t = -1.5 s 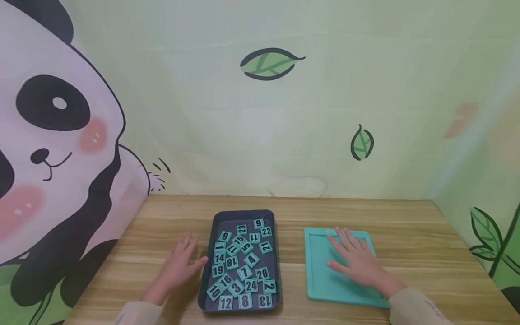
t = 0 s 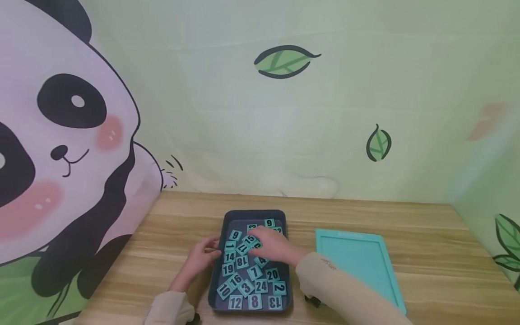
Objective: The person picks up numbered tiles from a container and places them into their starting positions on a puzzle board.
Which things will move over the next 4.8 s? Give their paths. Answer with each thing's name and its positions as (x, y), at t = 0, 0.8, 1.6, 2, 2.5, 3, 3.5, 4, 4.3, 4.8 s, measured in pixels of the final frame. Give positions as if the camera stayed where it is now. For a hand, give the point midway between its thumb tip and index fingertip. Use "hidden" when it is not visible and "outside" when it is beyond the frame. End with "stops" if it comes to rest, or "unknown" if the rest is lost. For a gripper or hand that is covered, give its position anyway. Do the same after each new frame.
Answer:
teal number 1 tile: (231, 245) (231, 245) (238, 244) (247, 246) (244, 246) (242, 245) (237, 246) (235, 247) stops
right hand: (246, 235) (228, 247) (237, 250) (244, 244) (246, 242) (240, 242) (235, 239) (236, 243) (232, 241) (229, 240)

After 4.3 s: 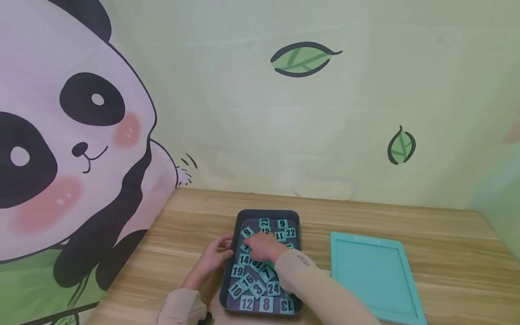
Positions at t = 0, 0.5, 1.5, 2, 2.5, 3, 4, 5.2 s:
teal number 1 tile: (246, 248) (245, 248) (254, 240) (284, 244) (325, 241) (342, 244) stops
right hand: (244, 241) (241, 240) (252, 234) (280, 236) (317, 235) (333, 237) (324, 235) (291, 266)

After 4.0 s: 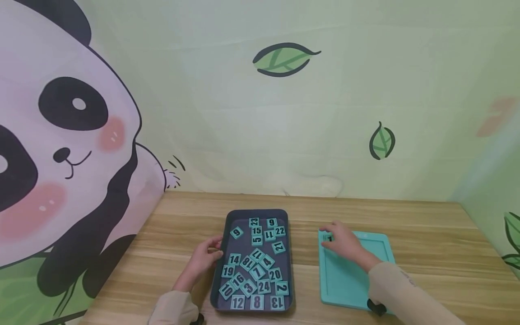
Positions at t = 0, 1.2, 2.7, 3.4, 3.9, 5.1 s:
teal number 2 tile: (281, 288) (281, 288) (278, 279) (277, 277) (288, 264) (338, 242)
right hand: (313, 231) (280, 262) (272, 268) (272, 268) (283, 256) (328, 236)

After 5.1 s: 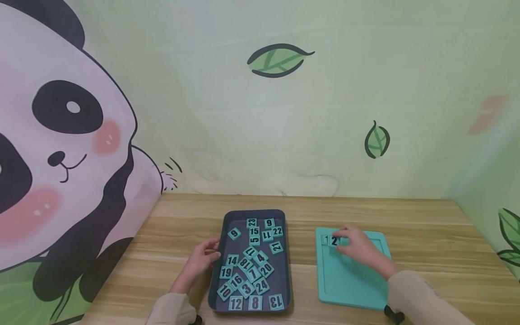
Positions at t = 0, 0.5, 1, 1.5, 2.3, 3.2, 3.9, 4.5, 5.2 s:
right hand: (325, 235) (331, 234) (330, 234) (314, 234) (287, 243) (250, 273) (241, 281) (239, 279) (246, 275)

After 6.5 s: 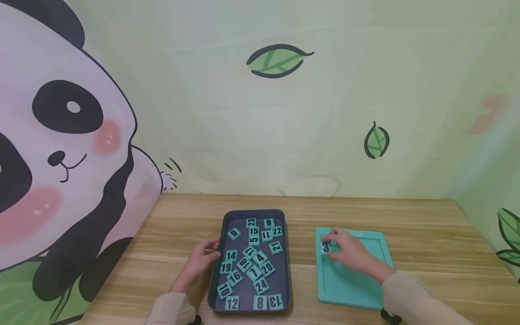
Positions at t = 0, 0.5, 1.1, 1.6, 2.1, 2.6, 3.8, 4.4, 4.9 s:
teal number 3 tile: (325, 247) (344, 240) (350, 240) stops
right hand: (316, 241) (333, 234) (339, 234) (338, 234) (319, 232) (287, 236) (256, 251) (259, 250) (260, 252)

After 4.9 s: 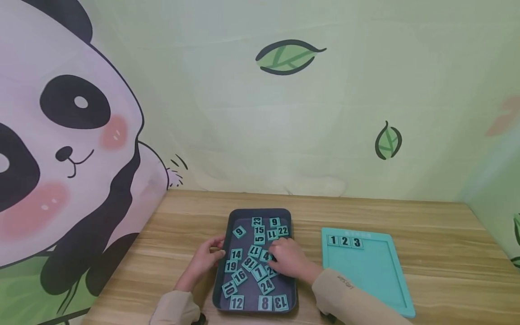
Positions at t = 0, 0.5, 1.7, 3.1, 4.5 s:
teal number 4 tile: (266, 256) (267, 255) (326, 243) (369, 244) (369, 244)
right hand: (265, 251) (264, 248) (318, 237) (360, 239) (297, 232)

